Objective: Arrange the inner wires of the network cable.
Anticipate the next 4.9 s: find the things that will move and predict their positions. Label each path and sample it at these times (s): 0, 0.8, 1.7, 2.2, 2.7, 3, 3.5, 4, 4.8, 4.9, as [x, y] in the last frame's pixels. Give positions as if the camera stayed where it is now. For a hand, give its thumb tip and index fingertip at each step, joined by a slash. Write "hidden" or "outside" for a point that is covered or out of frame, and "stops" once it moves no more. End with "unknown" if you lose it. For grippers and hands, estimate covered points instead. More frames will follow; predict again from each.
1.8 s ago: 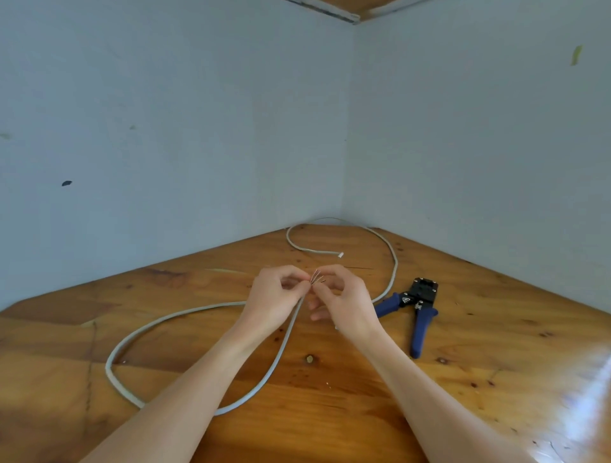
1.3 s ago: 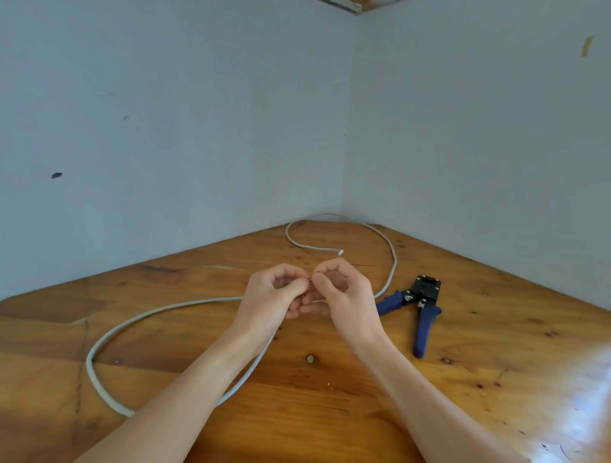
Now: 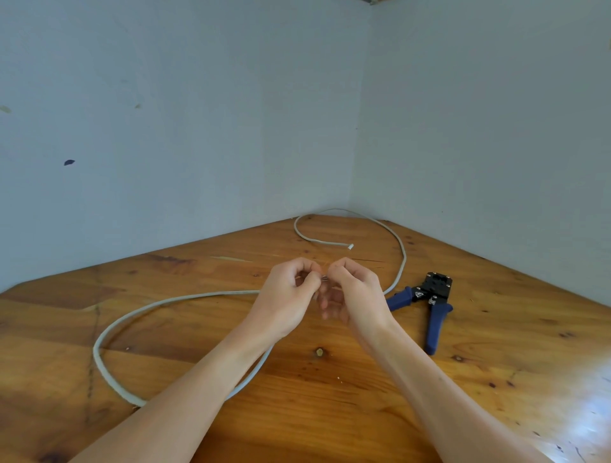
right hand: [327, 271]/[322, 280] [329, 266]/[320, 269] [332, 267]/[325, 276] [330, 262]/[327, 270] [324, 262]/[318, 266] [326, 262]/[319, 268] [323, 268]/[317, 272] [323, 264]/[319, 267] [327, 266]/[323, 273] [326, 267]/[322, 273]

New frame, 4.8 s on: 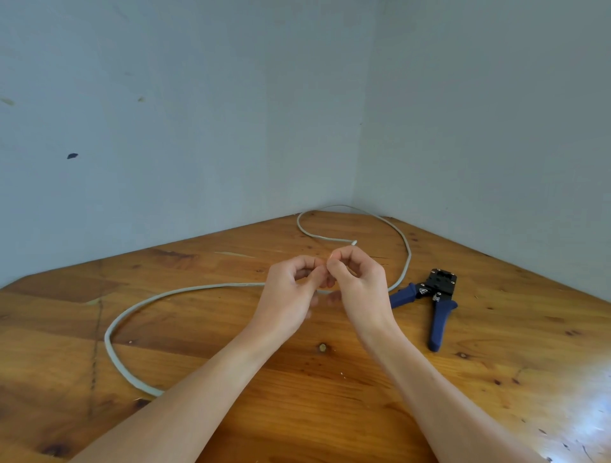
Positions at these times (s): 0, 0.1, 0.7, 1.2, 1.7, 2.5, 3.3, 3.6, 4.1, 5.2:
left hand: [328, 263]/[336, 273] [329, 264]/[336, 271] [325, 264]/[331, 273] [324, 267]/[331, 275] [316, 255]/[327, 262] [316, 256]/[327, 270] [320, 261]/[332, 267] [323, 261]/[332, 266] [321, 260]/[328, 269] [321, 261]/[327, 270]

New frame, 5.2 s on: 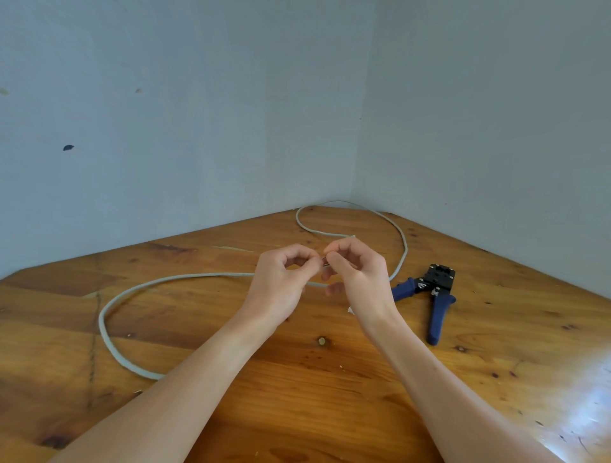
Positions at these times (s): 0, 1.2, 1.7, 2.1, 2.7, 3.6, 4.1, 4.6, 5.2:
right hand: [331, 255]/[323, 255] [328, 258]/[319, 250] [328, 252]/[320, 253] [326, 252]/[320, 251] [328, 254]/[323, 253] [332, 251]/[331, 243] [333, 256]/[327, 243] [327, 256]/[321, 242] [330, 253]/[326, 248]

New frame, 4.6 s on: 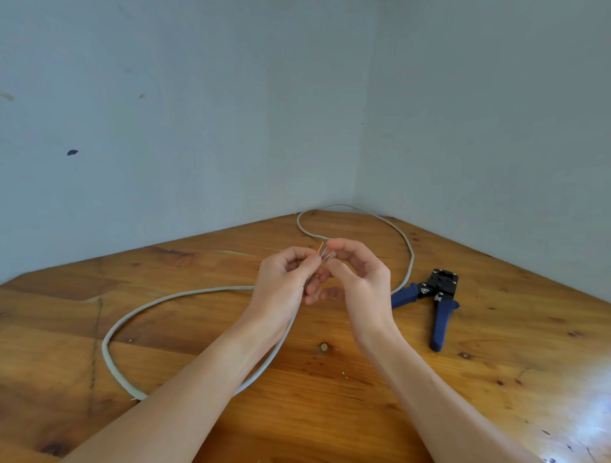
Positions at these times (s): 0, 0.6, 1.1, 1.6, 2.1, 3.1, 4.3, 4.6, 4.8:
grey network cable: [243, 288] [244, 288] [244, 288] [245, 288] [245, 288] [243, 288] [241, 273] stops
left hand: [317, 256]/[325, 263] [315, 260]/[323, 273] [319, 259]/[326, 278] [321, 257]/[326, 279] [325, 260]/[336, 272] [325, 261]/[333, 271] [322, 270]/[327, 270] stops
right hand: [329, 261]/[324, 247] [332, 258]/[328, 253] [335, 262]/[330, 264] [331, 257]/[326, 259] [331, 258]/[323, 262] [331, 258]/[325, 260] [332, 268]/[331, 272] [332, 269]/[328, 272] [330, 270]/[324, 274]

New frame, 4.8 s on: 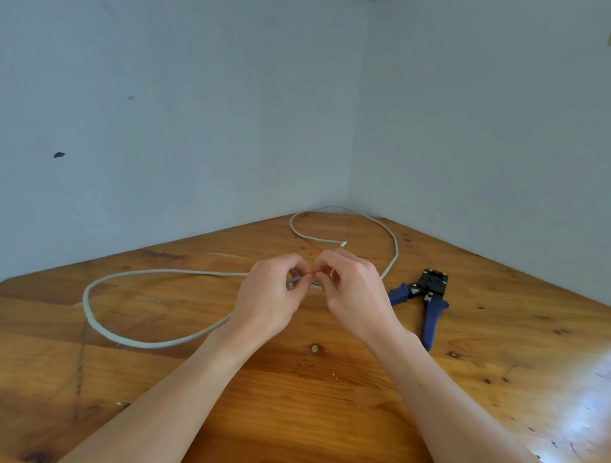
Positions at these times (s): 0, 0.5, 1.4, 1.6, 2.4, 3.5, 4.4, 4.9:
grey network cable: [231, 274] [232, 274] [233, 277] [234, 277] [232, 277] [234, 286] stops
left hand: [311, 273]/[315, 274] [313, 273]/[318, 276] [312, 266]/[316, 274] [313, 266]/[318, 274] [313, 271]/[316, 272] [305, 260]/[317, 267] [311, 262]/[322, 265] [319, 263]/[325, 264]
right hand: [320, 271]/[314, 275] [325, 275]/[320, 270] [321, 263]/[313, 265] [321, 264]/[313, 266] [329, 266]/[321, 270] [318, 261]/[310, 263] [320, 262]/[315, 264] [320, 260]/[316, 262]

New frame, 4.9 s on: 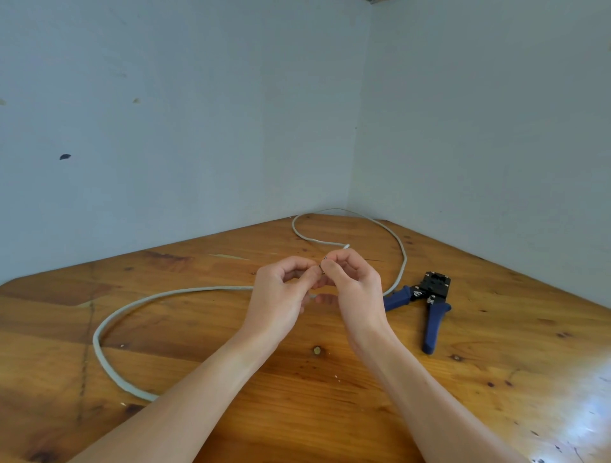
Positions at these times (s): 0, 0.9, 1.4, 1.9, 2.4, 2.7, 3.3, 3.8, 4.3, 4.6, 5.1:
left hand: [322, 265]/[328, 266] [312, 274]/[319, 279] [319, 276]/[324, 278] [309, 257]/[318, 262] [310, 256]/[319, 272] [309, 253]/[322, 280] [308, 259]/[315, 271] [310, 259]/[318, 269] [310, 259]/[318, 279] [313, 262]/[323, 273] [320, 267]/[326, 275]
right hand: [323, 262]/[319, 265] [319, 273]/[316, 272] [329, 277]/[324, 278] [325, 269]/[316, 261] [320, 263]/[313, 262] [320, 263]/[313, 261] [323, 264]/[314, 261] [326, 263]/[315, 262] [327, 258]/[317, 261] [325, 262]/[319, 265] [331, 261]/[322, 263]

